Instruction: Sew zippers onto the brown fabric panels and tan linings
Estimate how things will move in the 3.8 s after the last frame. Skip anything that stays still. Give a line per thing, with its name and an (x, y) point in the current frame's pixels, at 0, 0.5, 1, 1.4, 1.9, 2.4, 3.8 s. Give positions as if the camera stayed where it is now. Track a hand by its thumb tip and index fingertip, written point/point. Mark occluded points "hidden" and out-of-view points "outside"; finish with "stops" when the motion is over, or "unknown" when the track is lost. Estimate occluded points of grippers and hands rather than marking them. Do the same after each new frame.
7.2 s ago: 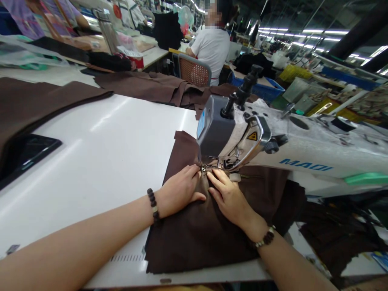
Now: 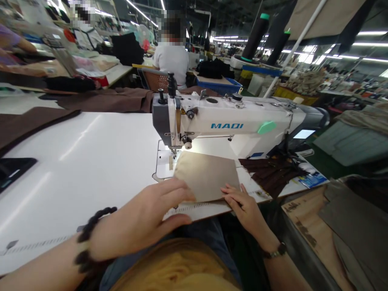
tan lining piece: (206, 176) (204, 174) (205, 176) (205, 178) (207, 195) (197, 188) (193, 183)
right hand: (227, 198)/(220, 196) (225, 190)/(226, 199) (223, 189)/(227, 195) (223, 194)/(224, 197) (193, 195)/(183, 189) (181, 179)/(175, 169) (177, 170)/(172, 160)

